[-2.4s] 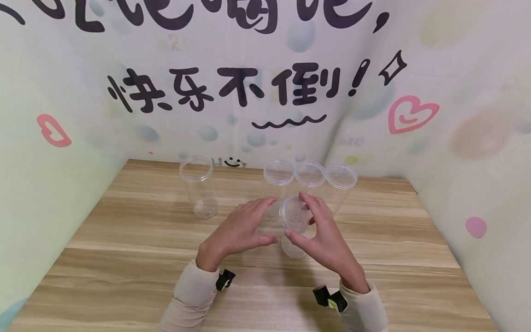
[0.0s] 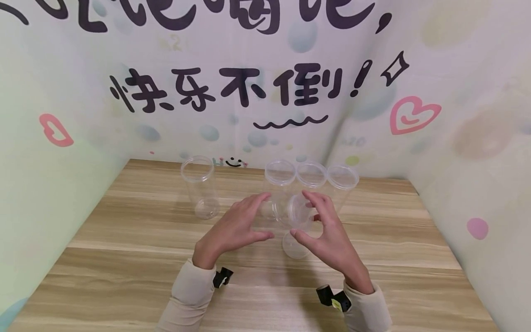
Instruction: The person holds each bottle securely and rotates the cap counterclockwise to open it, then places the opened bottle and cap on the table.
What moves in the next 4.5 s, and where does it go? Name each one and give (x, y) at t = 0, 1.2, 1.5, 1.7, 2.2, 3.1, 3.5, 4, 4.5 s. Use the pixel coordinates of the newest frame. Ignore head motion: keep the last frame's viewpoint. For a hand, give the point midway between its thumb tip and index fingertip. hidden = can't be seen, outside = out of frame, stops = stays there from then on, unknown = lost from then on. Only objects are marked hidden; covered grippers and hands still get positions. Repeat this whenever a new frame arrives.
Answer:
clear plastic jar: (262, 211) (252, 201) (249, 199) (247, 198) (240, 195) (230, 190) stops
clear round screw lid: (300, 211) (310, 214) (312, 213) (314, 213) (317, 213) (321, 215) stops
clear plastic jar without lid: (202, 188) (202, 188) (202, 188) (202, 188) (199, 187) (191, 185) stops
left hand: (271, 214) (253, 198) (250, 197) (248, 196) (240, 191) (227, 185) (224, 186) (221, 203) (251, 215)
right hand: (296, 212) (304, 212) (307, 213) (308, 213) (311, 213) (316, 215) stops

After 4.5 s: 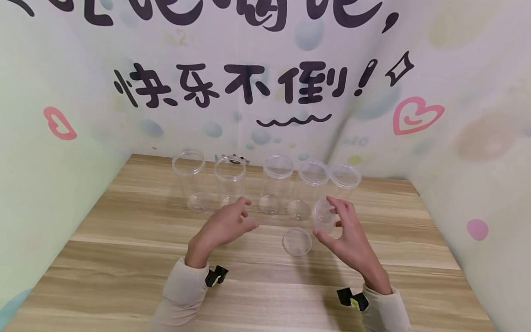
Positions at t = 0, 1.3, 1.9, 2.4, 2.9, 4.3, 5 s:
clear round screw lid: (325, 214) (323, 217) (323, 221) (323, 224) (322, 225) (322, 228) (324, 232)
left hand: (253, 212) (270, 186) (273, 183) (273, 182) (275, 181) (273, 183) (273, 186)
right hand: (320, 214) (317, 217) (316, 222) (318, 223) (318, 224) (319, 228) (320, 228)

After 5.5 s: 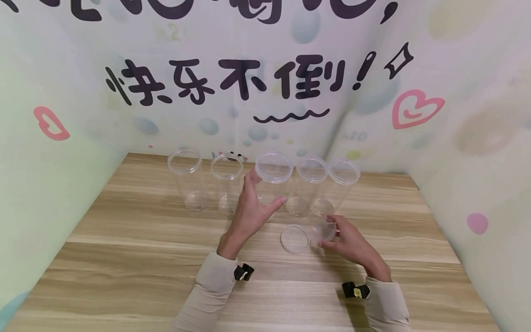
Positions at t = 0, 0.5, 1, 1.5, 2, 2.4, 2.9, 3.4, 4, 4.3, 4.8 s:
clear plastic jar: (269, 186) (269, 187) (271, 189) (272, 190) (275, 192) (280, 195) (284, 201) (284, 202) (283, 206) stops
clear round screw lid: (274, 167) (275, 168) (279, 170) (282, 173) (287, 175) (295, 180) (307, 190) (309, 192) (308, 199) stops
left hand: (271, 183) (270, 183) (273, 186) (273, 188) (276, 189) (280, 193) (286, 199) (286, 202) (285, 206) stops
right hand: (321, 229) (323, 233) (322, 237) (320, 235) (324, 203) (310, 194) (304, 188) (302, 188) (301, 194) stops

